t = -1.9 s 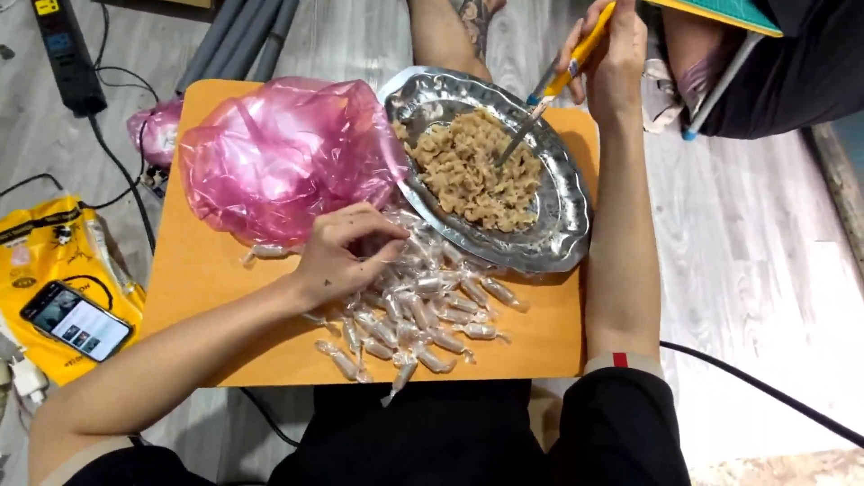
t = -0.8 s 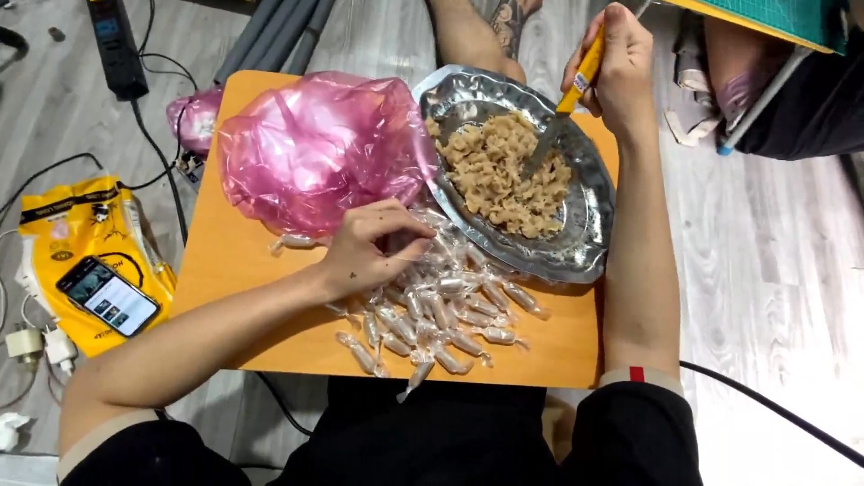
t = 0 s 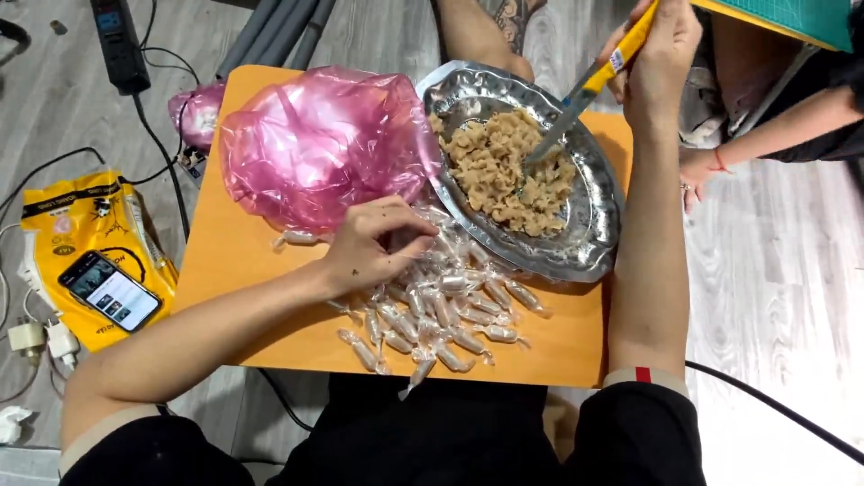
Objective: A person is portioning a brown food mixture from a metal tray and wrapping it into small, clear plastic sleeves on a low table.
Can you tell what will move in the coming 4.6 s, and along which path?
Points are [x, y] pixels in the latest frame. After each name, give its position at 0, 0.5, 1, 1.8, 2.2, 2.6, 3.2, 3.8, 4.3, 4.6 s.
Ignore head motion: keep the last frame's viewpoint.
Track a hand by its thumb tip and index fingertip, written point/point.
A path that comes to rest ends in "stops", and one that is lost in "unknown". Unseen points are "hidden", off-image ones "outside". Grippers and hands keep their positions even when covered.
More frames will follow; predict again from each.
yellow-handled knife: [594, 84] [578, 102] [571, 125] [581, 128] [574, 135] [574, 136] [570, 125] [550, 143] [562, 144] [566, 143]
right hand: outside/[637, 18] [620, 8]/[601, 39] [606, 29]/[585, 64] [611, 33]/[593, 65] [601, 39]/[583, 72] [590, 41]/[575, 75] [590, 33]/[576, 65] [555, 63]/[551, 92] [569, 67]/[562, 91] [578, 60]/[565, 85]

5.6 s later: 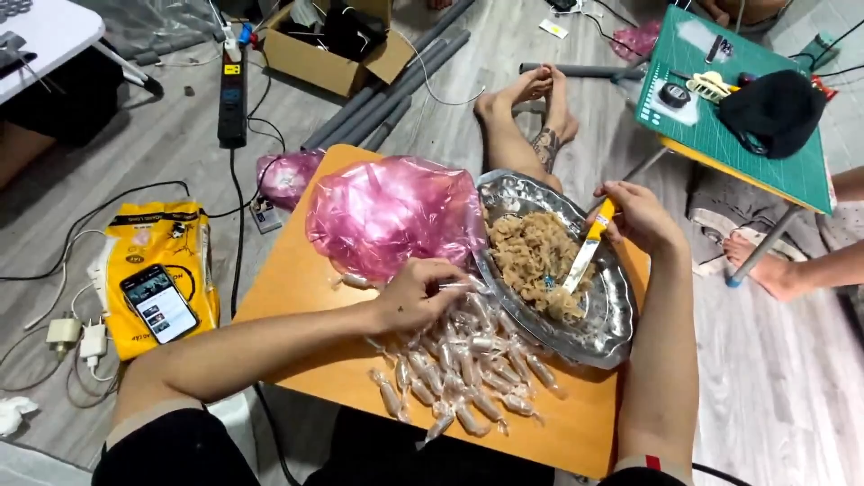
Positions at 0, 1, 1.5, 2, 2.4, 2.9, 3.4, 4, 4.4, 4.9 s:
yellow-handled knife: [593, 239] [593, 242] [597, 242] [606, 236] [620, 236] [618, 248] [619, 245] [603, 244] [547, 254] [538, 257]
clear plastic wrapper: [468, 285] [471, 284] [474, 285] [475, 286] [480, 272] [471, 267] [466, 272] [461, 275] [456, 276] [449, 259]
small portion of brown food mixture: hidden hidden hidden hidden hidden hidden hidden [546, 259] [470, 271] [449, 252]
left hand: [466, 290]/[471, 288] [466, 286]/[468, 289] [470, 286]/[472, 292] [469, 291]/[479, 291] [477, 284]/[483, 272] [466, 264]/[476, 252] [458, 266]/[474, 255] [445, 257]/[462, 244] [439, 256]/[456, 244] [429, 252]/[450, 238]
right hand: [611, 184]/[599, 193] [606, 185]/[593, 195] [611, 187]/[599, 195] [646, 183]/[630, 190] [681, 204]/[665, 205] [682, 224]/[664, 221] [681, 220]/[664, 222] [642, 216]/[643, 219] [595, 228]/[607, 227] [592, 245]/[609, 242]

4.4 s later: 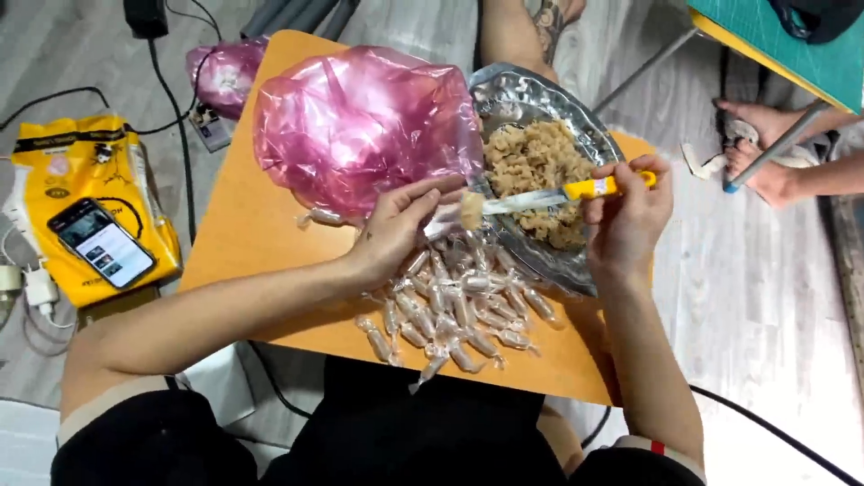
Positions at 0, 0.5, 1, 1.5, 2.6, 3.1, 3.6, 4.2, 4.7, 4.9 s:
yellow-handled knife: [564, 193] [556, 200] [562, 210] [572, 199] [559, 199] [559, 197] [567, 196] [545, 202] stops
clear plastic wrapper: [455, 216] [447, 195] [450, 200] [453, 208] [459, 216] [458, 213] stops
small portion of brown food mixture: [471, 209] [449, 188] [450, 197] [456, 205] [463, 213] [462, 210] [461, 213] [455, 209] [462, 205] [462, 205]
left hand: [435, 192]/[456, 176] [423, 188]/[449, 170] [428, 184]/[453, 169] [434, 184]/[460, 172] [442, 189]/[471, 192] [441, 190]/[470, 191] [437, 185]/[465, 187] [433, 180]/[459, 183] [433, 187]/[464, 191] [431, 183]/[463, 184]
right hand: [628, 164]/[643, 164] [626, 188]/[648, 186] [633, 217]/[658, 192] [659, 197]/[663, 180] [642, 178]/[643, 172] [646, 182]/[645, 176] [658, 184]/[656, 179] [626, 178]/[628, 175] [629, 180]/[634, 175] [633, 180]/[637, 176]

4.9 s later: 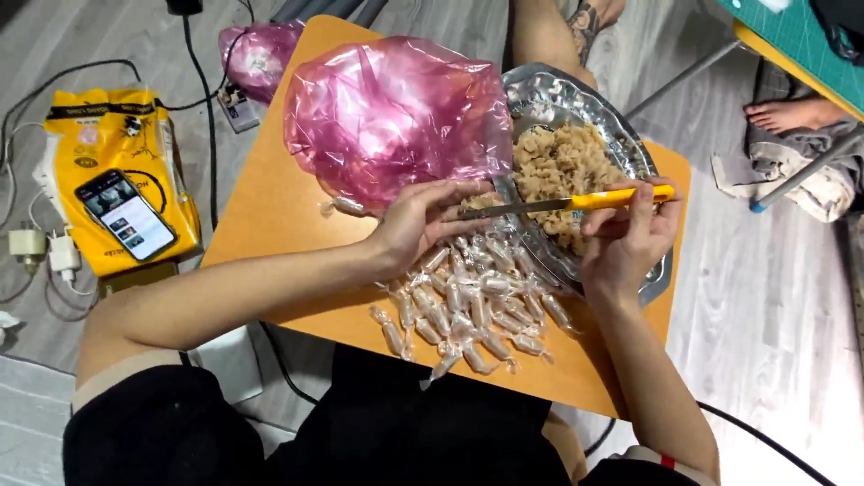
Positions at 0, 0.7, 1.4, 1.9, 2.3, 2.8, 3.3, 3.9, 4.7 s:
yellow-handled knife: [571, 203] [580, 200] [664, 186] [648, 182] [641, 179] [640, 189] stops
left hand: [451, 180]/[483, 183] [445, 175]/[480, 177] [442, 173]/[480, 171] [481, 240]/[493, 172] [479, 249]/[494, 187] [476, 234]/[487, 184] [477, 232]/[487, 191] [478, 229]/[490, 188] [485, 237]/[491, 194]
right hand: [655, 187]/[660, 183] [670, 186]/[665, 183] [745, 158]/[760, 159] [703, 168]/[732, 161] [664, 175]/[683, 159] [508, 228]/[519, 212] [514, 219]/[521, 214] [510, 223]/[541, 187] [504, 227]/[543, 172]

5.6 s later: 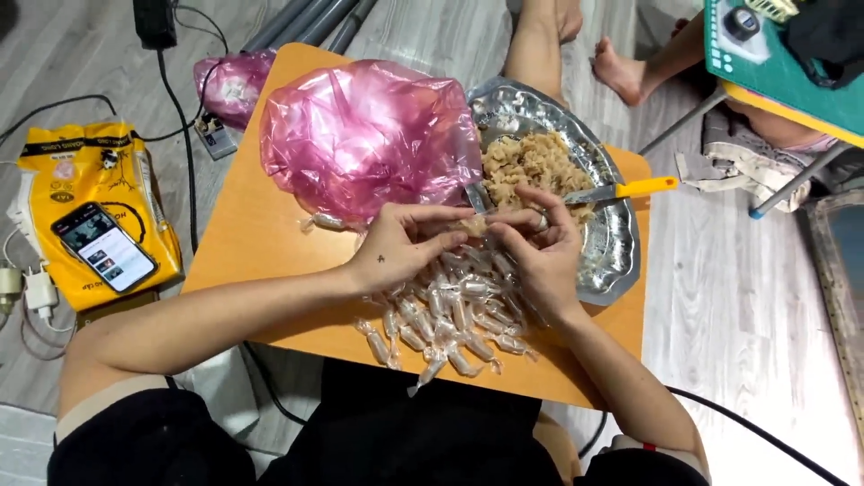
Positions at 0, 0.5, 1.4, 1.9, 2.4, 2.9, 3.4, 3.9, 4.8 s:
left hand: [464, 238]/[471, 206] [469, 243]/[480, 218] [473, 235]/[481, 219] [470, 236]/[480, 225] [470, 235]/[479, 228] [469, 238]/[478, 232] [461, 227]/[473, 232] [457, 222]/[468, 218] [459, 225]/[466, 231]
right hand: [489, 230]/[520, 187] [490, 230]/[531, 201] [491, 238]/[529, 194] [488, 238]/[524, 196] [502, 224]/[537, 197] [500, 227]/[538, 197] [499, 229]/[535, 193] [488, 242]/[535, 188] [482, 253]/[520, 190]

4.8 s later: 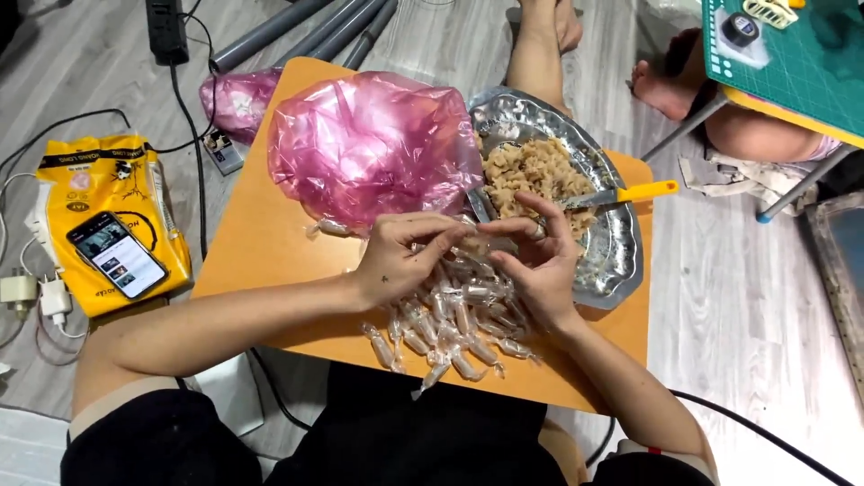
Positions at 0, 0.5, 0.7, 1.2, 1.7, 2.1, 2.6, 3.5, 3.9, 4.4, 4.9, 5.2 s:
left hand: [461, 230]/[468, 236] [465, 236]/[472, 241] [476, 255]/[477, 238] [473, 247]/[477, 229] [473, 245]/[474, 229] [472, 246]/[475, 230] [471, 242]/[472, 228] [472, 248]/[475, 230] [467, 235]/[468, 224] [468, 239]/[465, 228] [474, 248]/[472, 236] [474, 248]/[470, 238]
right hand: [485, 256]/[520, 194] [483, 245]/[512, 205] [487, 243]/[520, 205] [477, 242]/[485, 234] [478, 243]/[484, 232] [481, 245]/[490, 233] [479, 244]/[491, 223] [478, 246]/[485, 236] [481, 243]/[485, 225] [484, 239]/[487, 229] [480, 249]/[484, 240] [486, 251]/[489, 240]

